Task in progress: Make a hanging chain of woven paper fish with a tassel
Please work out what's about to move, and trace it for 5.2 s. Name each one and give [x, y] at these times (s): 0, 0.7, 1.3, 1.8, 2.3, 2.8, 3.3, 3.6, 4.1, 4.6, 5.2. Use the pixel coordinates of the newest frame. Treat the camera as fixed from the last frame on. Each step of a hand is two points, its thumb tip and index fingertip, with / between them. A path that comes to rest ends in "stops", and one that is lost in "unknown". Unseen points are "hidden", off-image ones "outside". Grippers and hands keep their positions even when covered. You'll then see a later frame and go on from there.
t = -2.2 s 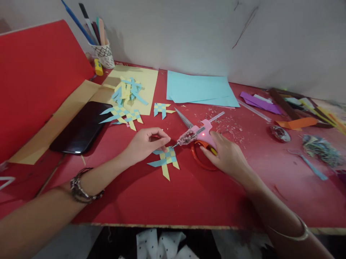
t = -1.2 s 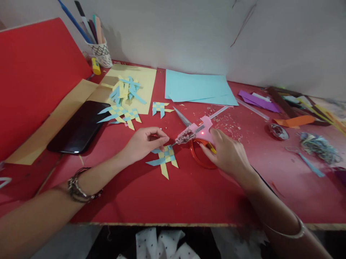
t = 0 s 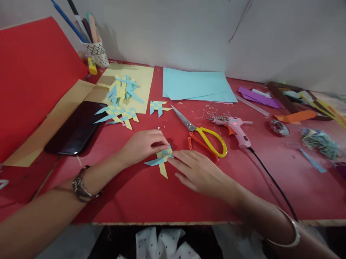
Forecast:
blue and yellow woven paper fish: [163, 155] [163, 154] [163, 154] [163, 154] [163, 153] [163, 156] [153, 129] [160, 108] stops
blue and yellow woven paper fish: [112, 112] [112, 112] [112, 112] [112, 112] [112, 112] [112, 112] [112, 112] [112, 112] [116, 107] [115, 113] [175, 163]
left hand: [170, 146]/[166, 149] [167, 143]/[167, 146] [165, 144]/[166, 148] [165, 146]/[164, 148] [168, 152]/[162, 145] [163, 151]/[155, 150] [154, 121]/[150, 117] [158, 104]/[154, 96] [126, 109]/[116, 105] [119, 105]/[114, 107] [176, 152]/[177, 151]
right hand: [175, 172]/[166, 163] [176, 172]/[167, 162] [176, 172]/[167, 160] [176, 172]/[167, 161] [176, 173]/[167, 161] [182, 163]/[176, 164] [183, 165]/[176, 163] [183, 167]/[176, 165] [182, 168]/[176, 165] [186, 164]/[179, 165] [267, 122]/[269, 119]

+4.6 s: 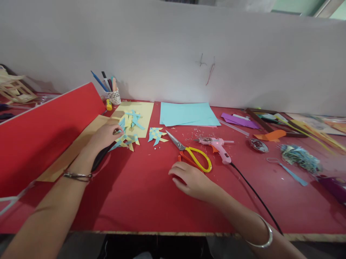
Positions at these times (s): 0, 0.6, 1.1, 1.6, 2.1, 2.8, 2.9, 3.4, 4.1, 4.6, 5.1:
pink hot glue gun: [217, 145] [217, 145] [217, 144] [215, 144] [202, 146] [184, 151] [184, 151] [183, 151] [183, 150] [185, 147] [183, 150]
blue and yellow woven paper fish: [122, 138] [167, 177] [166, 175] stops
left hand: [126, 132]/[122, 134] [166, 167]/[167, 166] [156, 154]/[156, 159] [147, 150]/[147, 155] [149, 155]/[140, 160] [159, 178]/[149, 166] stops
right hand: [175, 177]/[170, 179] [238, 141]/[240, 139] [226, 146]/[222, 147] [216, 148]/[223, 155] unknown

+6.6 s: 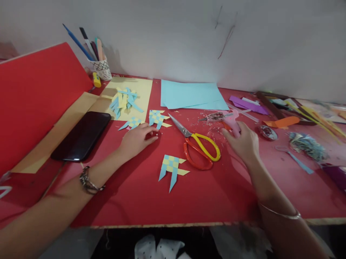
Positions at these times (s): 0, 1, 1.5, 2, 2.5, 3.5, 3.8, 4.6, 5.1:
left hand: [155, 136]/[156, 132] [165, 153]/[163, 156] [158, 150]/[159, 156] [156, 154]/[155, 155] [156, 150]/[155, 154] [161, 150]/[161, 149] [161, 149]/[158, 152] [159, 153]/[155, 158] [159, 153]/[157, 152]

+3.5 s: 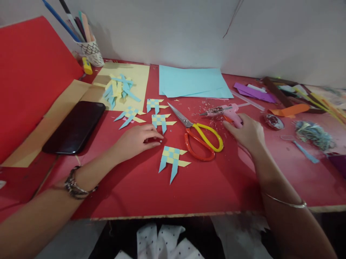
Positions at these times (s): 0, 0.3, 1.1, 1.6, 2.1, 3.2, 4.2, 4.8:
left hand: [161, 141]/[161, 140] [161, 141]/[157, 144] [158, 145]/[154, 150] [159, 145]/[156, 143] [159, 145]/[155, 148] [170, 151]/[168, 151] [168, 150]/[165, 150] [168, 158]/[165, 149]

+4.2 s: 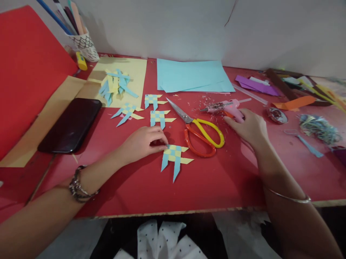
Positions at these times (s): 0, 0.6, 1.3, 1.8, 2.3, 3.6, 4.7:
blue and yellow woven paper fish: [172, 153] [176, 155] [177, 156] [177, 156] [177, 156] [177, 161] [160, 124]
left hand: [168, 146]/[165, 147] [168, 155]/[164, 146] [174, 155]/[167, 141] [174, 156]/[167, 141] [174, 155]/[167, 140] [175, 152]/[169, 159] [155, 125]/[143, 136]
right hand: [225, 118]/[236, 121] [228, 118]/[236, 120] [178, 155]/[172, 153] [178, 157]/[171, 154] [181, 154]/[170, 145] [179, 155]/[187, 161] [192, 142]/[186, 144]

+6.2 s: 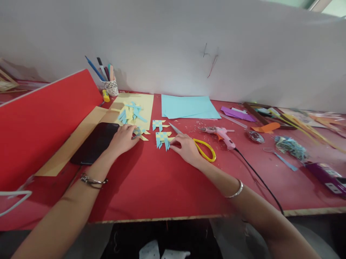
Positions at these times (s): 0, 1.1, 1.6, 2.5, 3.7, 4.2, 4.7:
blue and yellow woven paper fish: [137, 132] [137, 132] [127, 121] [182, 167] [178, 172] [172, 170] [171, 168]
left hand: [138, 136]/[137, 128] [137, 137]/[137, 129] [133, 126]/[132, 130] [176, 160]/[179, 157] [165, 143]/[165, 146] [165, 148]/[164, 151] [164, 144]/[163, 146]
right hand: [171, 146]/[170, 147] [181, 156]/[176, 158] [185, 157]/[180, 158] [175, 159]/[181, 154] [171, 186]/[176, 168] [179, 173]/[167, 177] [220, 135]/[219, 135]

